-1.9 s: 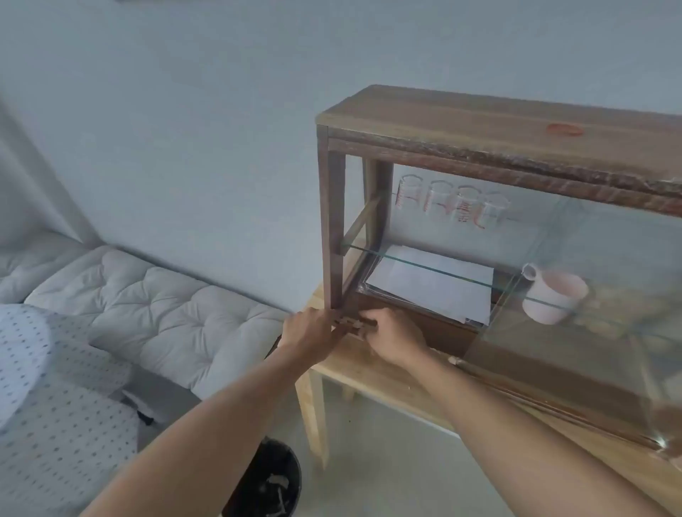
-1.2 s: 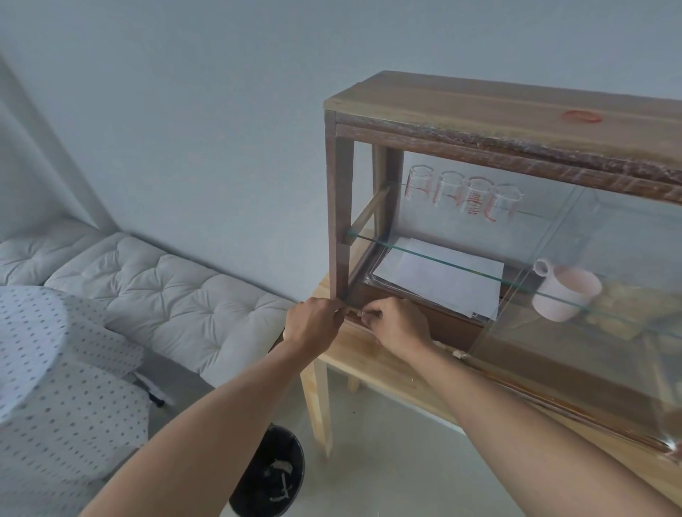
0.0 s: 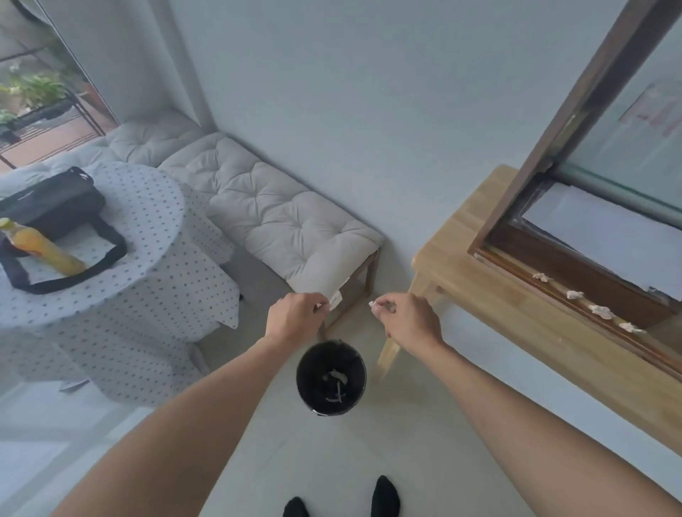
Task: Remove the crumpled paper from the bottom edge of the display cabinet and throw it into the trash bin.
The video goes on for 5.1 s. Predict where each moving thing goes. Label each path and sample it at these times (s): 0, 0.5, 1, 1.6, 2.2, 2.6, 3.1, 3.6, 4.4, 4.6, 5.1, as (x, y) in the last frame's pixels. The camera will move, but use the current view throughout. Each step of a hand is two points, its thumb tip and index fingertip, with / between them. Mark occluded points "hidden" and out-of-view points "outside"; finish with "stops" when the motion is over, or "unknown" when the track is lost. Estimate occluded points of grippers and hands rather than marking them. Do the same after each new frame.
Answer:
small crumpled paper scrap: (321, 307) (306, 345) (313, 355) hidden hidden hidden hidden hidden hidden hidden hidden
small crumpled paper scrap: (373, 305) (343, 345) (327, 358) hidden hidden hidden hidden hidden hidden hidden hidden
small crumpled paper scrap: (540, 277) (540, 277) (540, 277) (540, 277) (540, 277) (540, 277) (540, 277) (536, 279) (465, 284) (412, 287) (317, 306)
small crumpled paper scrap: (574, 294) (574, 294) (574, 294) (574, 294) (574, 294) (574, 294) (574, 294) (572, 294) (496, 290) (440, 289) (356, 307)
left hand: (323, 301)/(328, 304) (305, 340)/(308, 343) (305, 343)/(310, 342) (303, 329)/(301, 320) (357, 272)/(341, 243) (466, 264)/(447, 231) (552, 281)/(547, 251) (542, 278)/(540, 268) (467, 281)/(468, 281) (409, 285)/(413, 285) (310, 309)/(315, 309)
right hand: (374, 301)/(374, 306) (343, 342)/(345, 347) (339, 346)/(341, 342) (348, 329)/(353, 325) (411, 272)/(416, 263) (514, 272)/(522, 257) (580, 290)/(589, 282) (574, 294)/(569, 296) (496, 289)/(497, 299) (438, 289)/(442, 303) (357, 304)/(361, 313)

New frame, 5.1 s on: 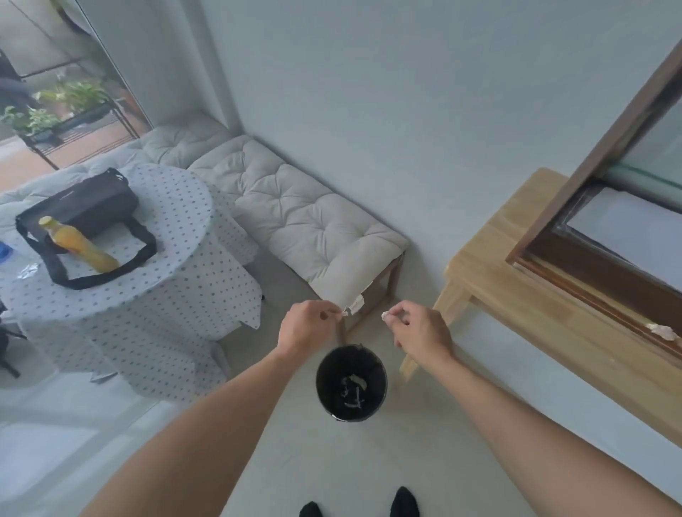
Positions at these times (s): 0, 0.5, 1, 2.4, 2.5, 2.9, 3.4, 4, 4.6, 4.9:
small crumpled paper scrap: (344, 312) (332, 343) (344, 370) hidden hidden hidden hidden hidden hidden hidden
small crumpled paper scrap: (385, 316) (363, 343) hidden hidden hidden hidden hidden hidden hidden hidden
larger crumpled paper scrap: (663, 332) (663, 332) (663, 332) (663, 332) (663, 332) (663, 332) (661, 334) (604, 308) (448, 283) (385, 301)
small crumpled paper scrap: outside outside outside outside outside outside outside (681, 337) (499, 297) (420, 309)
left hand: (337, 315)/(342, 315) (326, 342)/(330, 345) (333, 340)/(335, 336) (537, 288)/(538, 271) (561, 293)/(560, 276) (624, 315)/(633, 302) (674, 335)/(667, 323) (611, 308)/(599, 307) (454, 283)/(449, 284) (389, 299)/(386, 302)
right hand: (387, 312)/(390, 322) (364, 338)/(366, 346) (380, 343)/(379, 340) (641, 340)/(637, 329) (661, 345)/(655, 337) outside outside outside/(680, 338) (504, 296)/(501, 302) (423, 306)/(423, 309)

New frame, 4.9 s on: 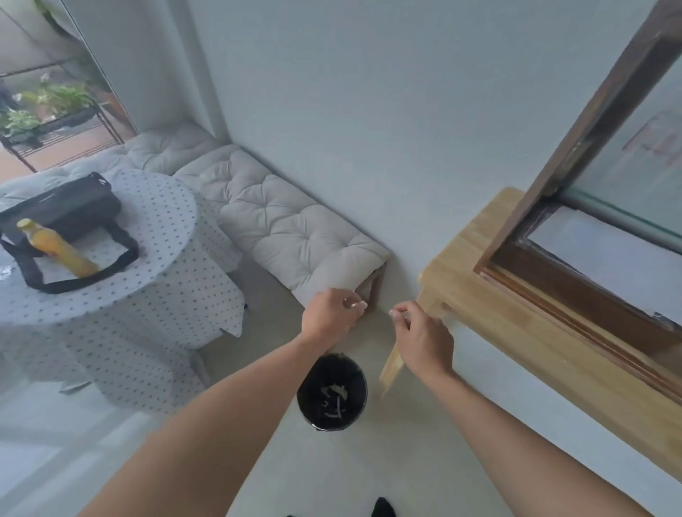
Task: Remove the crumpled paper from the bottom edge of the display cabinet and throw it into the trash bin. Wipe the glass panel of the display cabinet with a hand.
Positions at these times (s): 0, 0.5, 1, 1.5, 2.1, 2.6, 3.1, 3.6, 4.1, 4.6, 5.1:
larger crumpled paper scrap: (361, 305) (321, 337) hidden hidden hidden hidden hidden hidden hidden hidden hidden
small crumpled paper scrap: (393, 312) (344, 334) hidden hidden hidden hidden hidden hidden hidden hidden hidden
sliding glass panel: outside outside outside outside outside outside outside outside outside outside (666, 238)
left hand: (365, 303)/(362, 306) (323, 335)/(323, 337) (315, 339)/(314, 330) (322, 335)/(320, 323) (405, 281)/(401, 266) (510, 290)/(509, 274) (535, 263)/(508, 192) (544, 273)/(525, 183) (535, 278)/(528, 183) (529, 277)/(529, 180) (525, 275)/(528, 179)
right hand: (396, 310)/(397, 313) (347, 330)/(348, 333) (351, 334)/(354, 331) (370, 331)/(373, 327) (477, 295)/(480, 290) (633, 351)/(640, 341) outside outside outside (615, 267)/outside (596, 256)/(647, 172)

